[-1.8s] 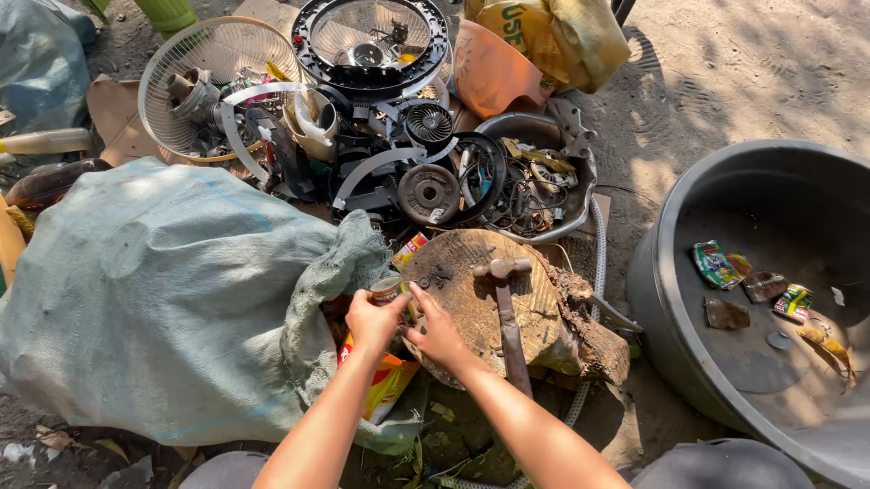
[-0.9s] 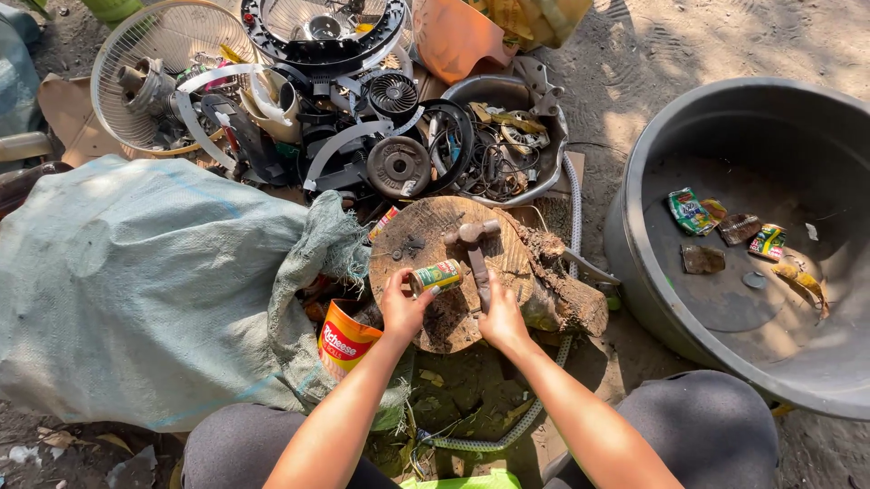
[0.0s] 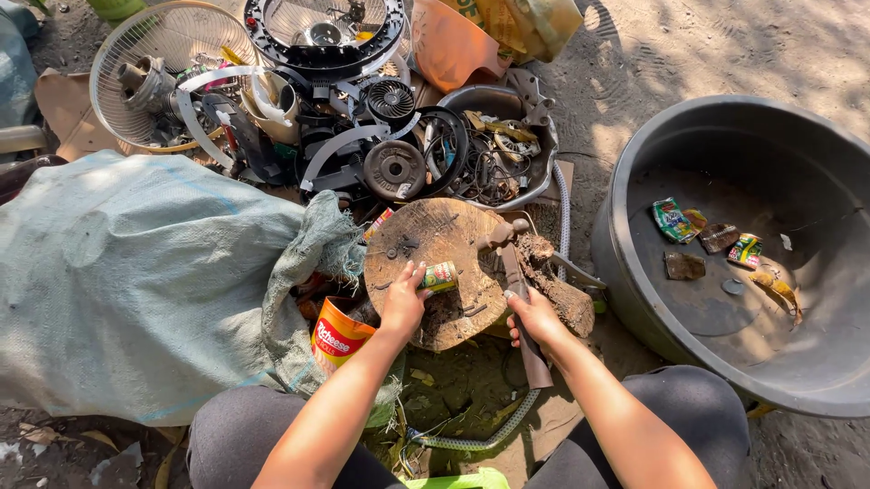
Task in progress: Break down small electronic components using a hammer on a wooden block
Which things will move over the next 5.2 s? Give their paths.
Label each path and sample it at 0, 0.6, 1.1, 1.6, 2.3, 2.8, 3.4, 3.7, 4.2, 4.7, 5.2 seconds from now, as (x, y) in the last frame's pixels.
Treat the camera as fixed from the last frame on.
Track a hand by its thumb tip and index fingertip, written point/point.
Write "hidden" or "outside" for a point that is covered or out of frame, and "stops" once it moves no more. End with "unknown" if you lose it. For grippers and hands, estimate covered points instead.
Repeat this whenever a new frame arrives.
rusty ball-peen hammer: (519, 293) (504, 296) (503, 294) (490, 308) (487, 314) (487, 315) (481, 315) (484, 317) (487, 311) (489, 308) (481, 322)
right hand: (509, 293)/(511, 297) (486, 314)/(501, 305) (493, 315)/(505, 315) (479, 328)/(492, 325) (477, 331)/(488, 324) (474, 328)/(488, 325) (471, 332)/(485, 324) (473, 334)/(484, 327) (478, 332)/(488, 339) (475, 328)/(483, 328) (469, 341)/(477, 338)

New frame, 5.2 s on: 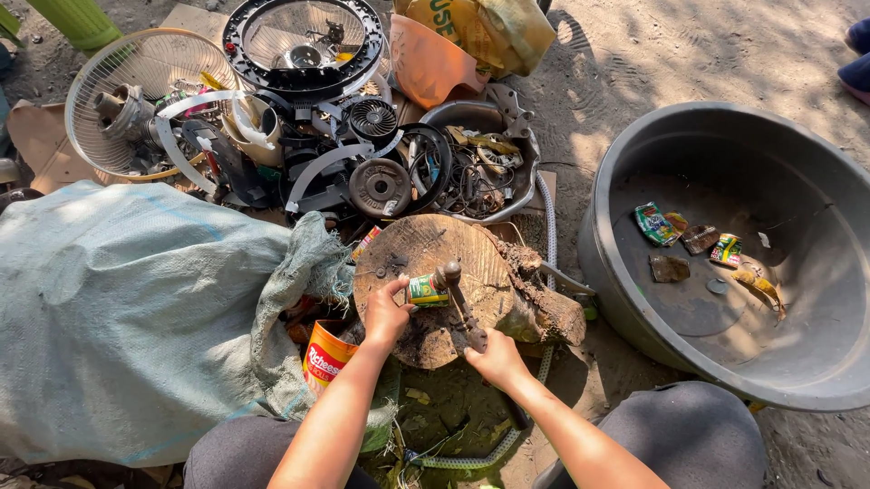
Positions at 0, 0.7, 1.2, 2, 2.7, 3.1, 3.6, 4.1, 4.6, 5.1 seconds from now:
rusty ball-peen hammer: (474, 333) (487, 308) (473, 326) (475, 323) (490, 314) (484, 327) (481, 318) (483, 341) (490, 315) (489, 332)
right hand: (463, 353)/(471, 349) (480, 336)/(482, 325) (470, 349)/(473, 346) (471, 350)/(474, 347) (482, 338)/(486, 333) (482, 354)/(482, 349) (476, 349)/(482, 345) (482, 364)/(484, 367) (481, 339)/(485, 333) (487, 362)/(490, 356)

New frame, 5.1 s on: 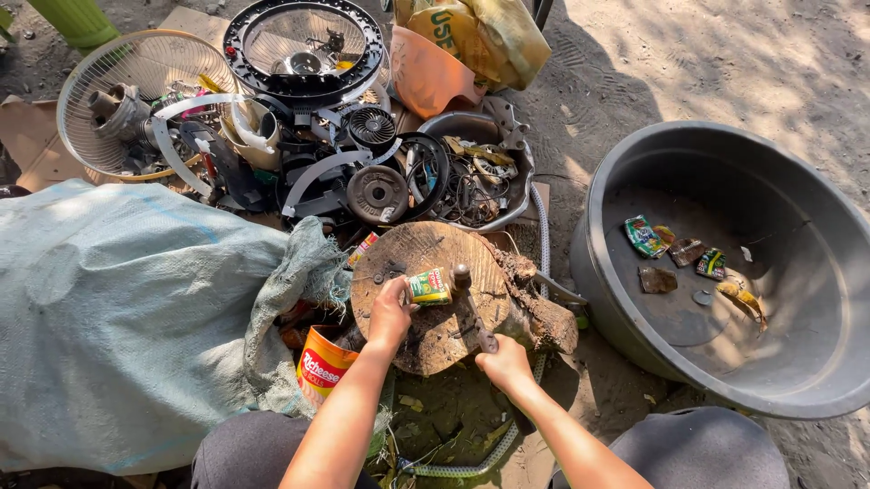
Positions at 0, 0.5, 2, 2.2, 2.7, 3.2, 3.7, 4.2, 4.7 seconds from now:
small green and yellow tin can: (428, 287) (428, 288) (430, 285) (428, 283) (424, 300) (427, 303) stops
rusty ball-peen hammer: (485, 338) (480, 321) (494, 341) (496, 339) (497, 339) (496, 335) (493, 334) (495, 334) (506, 327)
left hand: (415, 307)/(408, 289) (417, 308)/(410, 290) (408, 306)/(410, 286) (418, 304)/(409, 291) (437, 319)/(420, 277) (423, 326)/(424, 287) (416, 329)/(418, 294) stops
right hand: (483, 368)/(486, 361) (474, 346)/(476, 342) (494, 363)/(492, 364) (496, 364)/(492, 359) (497, 364)/(494, 358) (498, 361)/(492, 357) (493, 359)/(488, 354) (495, 359)/(489, 355) (502, 355)/(505, 349)

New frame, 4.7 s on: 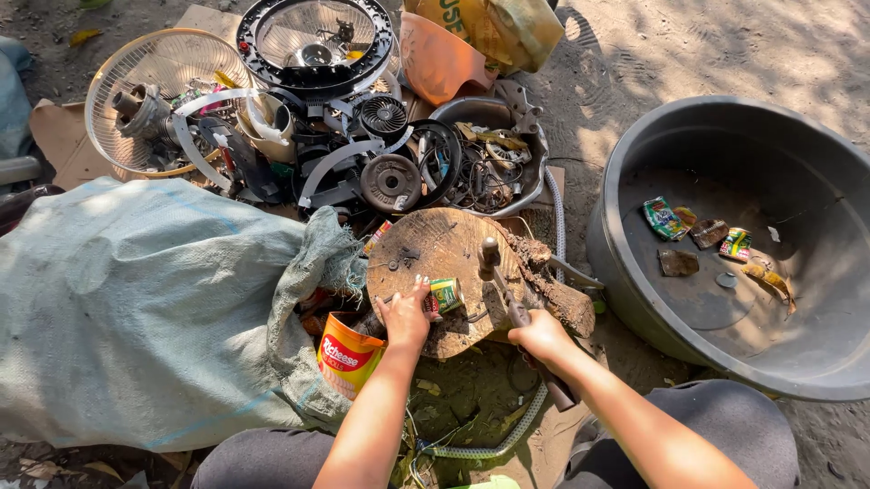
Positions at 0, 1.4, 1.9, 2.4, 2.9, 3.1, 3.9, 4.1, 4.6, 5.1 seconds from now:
small green and yellow tin can: (442, 295) (441, 292) (443, 292) (443, 292) (440, 292) (441, 291) (445, 281) stops
rusty ball-peen hammer: (518, 315) (495, 340) (507, 328) (508, 332) (497, 338) (495, 337) (495, 320) (505, 311) (503, 315) (502, 320)
left hand: (435, 317)/(428, 285) (438, 314)/(428, 283) (438, 312)/(426, 283) (439, 313)/(425, 283) (439, 313)/(424, 279) (439, 310)/(426, 281) (444, 303)/(428, 272) stops
right hand: (514, 343)/(517, 337) (499, 372)/(500, 367) (500, 353)/(504, 349) (509, 364)/(511, 357) (499, 367)/(500, 359) (497, 370)/(501, 360) (494, 352)/(498, 344) (499, 335)/(500, 327) (501, 346)/(504, 340) (501, 353)/(503, 346)

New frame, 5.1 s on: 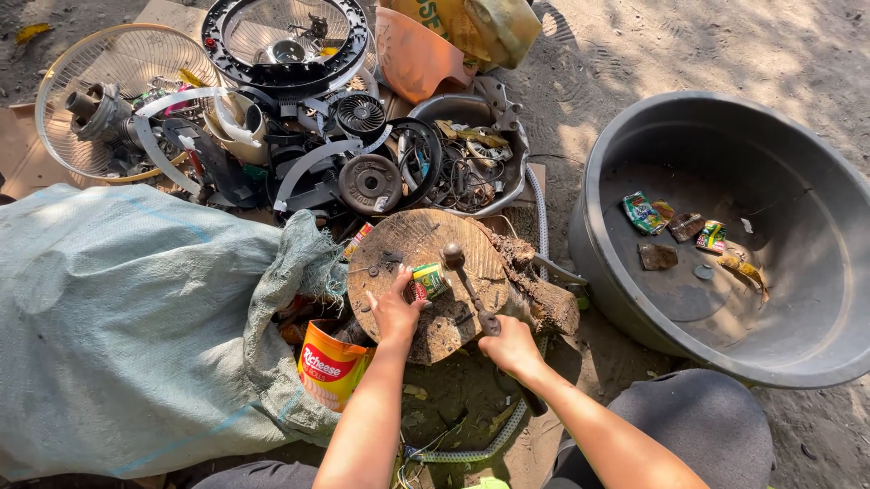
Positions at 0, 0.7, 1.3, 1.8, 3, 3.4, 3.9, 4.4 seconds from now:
small green and yellow tin can: (428, 281) (427, 280) (432, 270) (442, 287) stops
left hand: (429, 303)/(409, 273) (431, 299)/(409, 268) (436, 280)/(404, 270) (430, 279)/(416, 256) (432, 310)/(425, 282) stops

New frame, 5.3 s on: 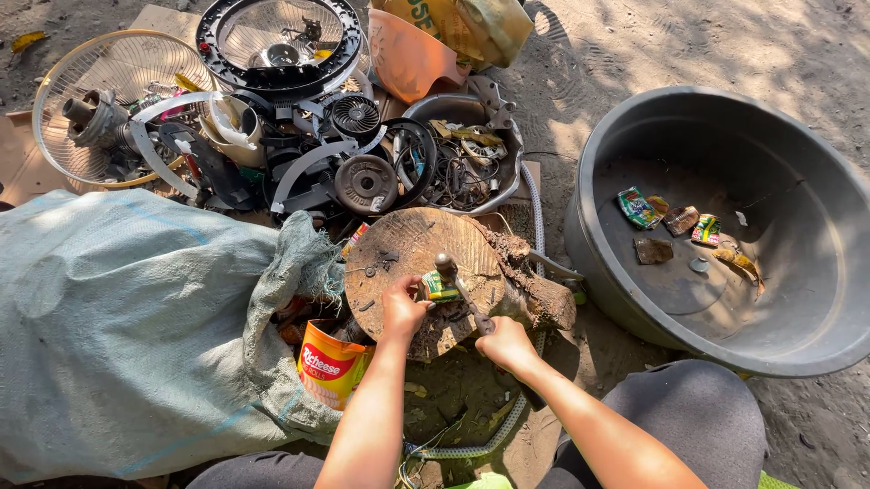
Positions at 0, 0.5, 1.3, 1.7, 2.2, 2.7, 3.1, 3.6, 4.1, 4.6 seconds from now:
small green and yellow tin can: (439, 287) (447, 283) (448, 284) (446, 284) (431, 272) stops
rusty ball-peen hammer: (483, 323) (489, 312) (491, 317) (505, 308) (500, 307) (489, 301) (483, 323) (483, 304) (480, 317) (476, 296)
left hand: (432, 307)/(419, 281) (436, 305)/(424, 282) (435, 306)/(425, 278) (435, 307)/(423, 279) (422, 294)/(410, 268) stops
right hand: (483, 354)/(485, 347) (486, 342)/(488, 338) (488, 350)/(489, 343) (499, 342)/(500, 336) (500, 338)/(501, 336) (490, 334)/(492, 329) (483, 353)/(483, 351) (478, 334)/(482, 327) (475, 345)/(477, 339) (465, 318)/(476, 306)

